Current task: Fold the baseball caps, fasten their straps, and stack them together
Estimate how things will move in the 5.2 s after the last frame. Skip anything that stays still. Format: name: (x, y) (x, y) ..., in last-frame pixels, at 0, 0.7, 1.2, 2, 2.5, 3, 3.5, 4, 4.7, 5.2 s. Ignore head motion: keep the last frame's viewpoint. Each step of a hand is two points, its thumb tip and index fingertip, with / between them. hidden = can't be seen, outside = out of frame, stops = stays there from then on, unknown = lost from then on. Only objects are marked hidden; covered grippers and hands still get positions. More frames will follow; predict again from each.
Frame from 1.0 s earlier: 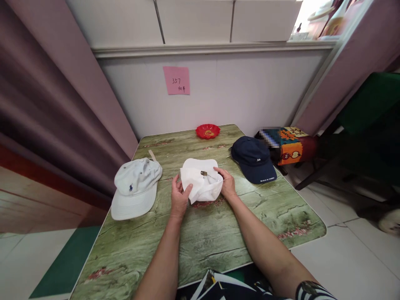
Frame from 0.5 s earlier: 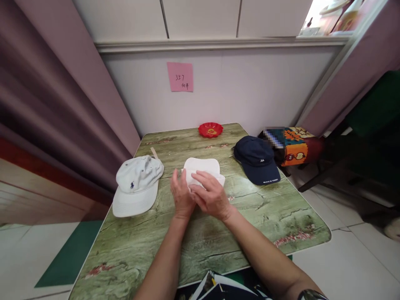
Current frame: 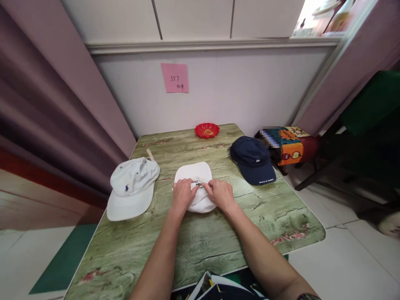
white CK logo cap: (196, 187) (196, 182) (194, 182) (196, 181) (195, 181) (196, 181) (196, 181) (196, 180) (200, 179) (200, 179)
left hand: (200, 186)/(196, 185) (186, 180)/(185, 175) (190, 182)/(189, 179) (194, 183)/(195, 178) (189, 181)/(188, 176) (190, 181)/(191, 176) (190, 182)/(187, 178) (188, 181)/(184, 181) (190, 180)/(189, 178) (189, 180)/(190, 177)
right hand: (202, 184)/(207, 190) (201, 168)/(201, 168) (193, 177)/(196, 181) (196, 179)/(196, 180) (197, 177)/(196, 181) (198, 177)/(195, 178) (198, 177)/(197, 181) (196, 179)/(196, 181) stops

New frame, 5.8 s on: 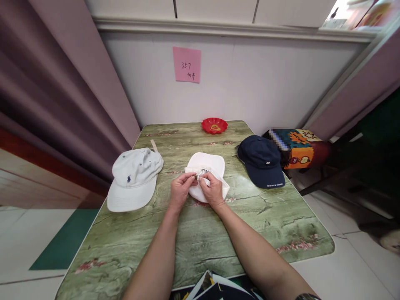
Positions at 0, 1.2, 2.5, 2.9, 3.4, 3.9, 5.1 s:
left hand: (195, 178)/(196, 174) (198, 179)/(197, 177) (196, 180)/(193, 180) (192, 176)/(188, 177) (182, 172)/(179, 174) (191, 175)/(188, 175) (197, 182)/(201, 174)
right hand: (201, 178)/(200, 180) (203, 179)/(202, 180) (197, 183)/(195, 175) (197, 182)/(197, 175) (228, 171)/(219, 168) (197, 181)/(201, 176) (201, 181)/(200, 179)

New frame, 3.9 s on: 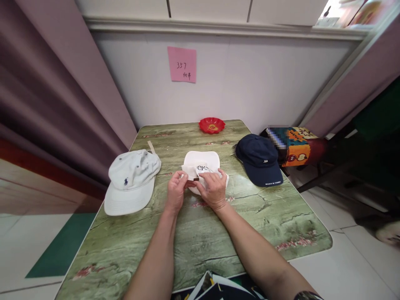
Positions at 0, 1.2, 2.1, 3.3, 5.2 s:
white CK logo cap: (202, 171) (202, 170) (197, 173) (193, 170) (190, 171)
left hand: (188, 176)/(186, 176) (195, 182)/(199, 174) (190, 179)/(189, 183) (196, 197)/(192, 189) unknown
right hand: (195, 182)/(199, 177) (200, 182)/(198, 180) (212, 171)/(212, 178) (201, 191)/(200, 189) (211, 164)/(200, 162)

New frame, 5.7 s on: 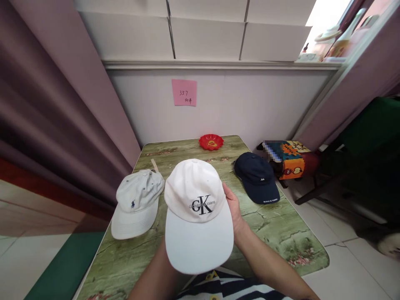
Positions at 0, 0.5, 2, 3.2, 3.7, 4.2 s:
white CK logo cap: (198, 213) (209, 199) (203, 190) (260, 170) (259, 172) (259, 174)
right hand: (220, 183)/(199, 185) (236, 176)/(210, 176) (232, 207)/(226, 201) (277, 188)/(277, 188) (276, 190)/(281, 189) (282, 197)/(292, 197)

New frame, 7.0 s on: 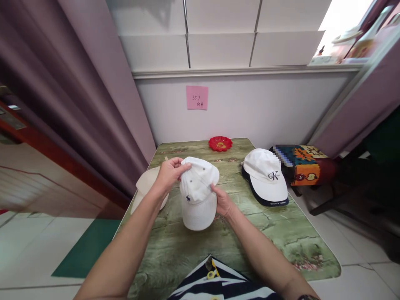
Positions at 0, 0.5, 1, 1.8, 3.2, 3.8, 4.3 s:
white polo logo cap: (199, 191) (206, 198) (203, 183) (207, 189) (211, 193) stops
left hand: (191, 164)/(187, 166) (181, 188)/(199, 195) (182, 170)/(187, 168) (188, 198)/(195, 191) (199, 201)/(205, 196) (206, 197)/(206, 192) (205, 196)/(205, 192)
right hand: (211, 185)/(200, 186) (222, 177)/(202, 179) (220, 178)/(217, 174) (226, 186)/(219, 180) (226, 197)/(223, 190) (222, 198)/(218, 192) (225, 195)/(221, 192)

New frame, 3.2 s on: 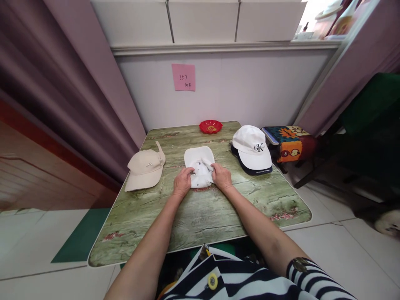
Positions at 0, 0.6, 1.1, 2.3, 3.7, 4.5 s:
left hand: (189, 175)/(195, 171) (195, 172)/(196, 168) (194, 170)/(194, 166) stops
right hand: (215, 171)/(212, 165) (210, 171)/(207, 167) (213, 168)/(209, 166) (203, 165)/(204, 168) stops

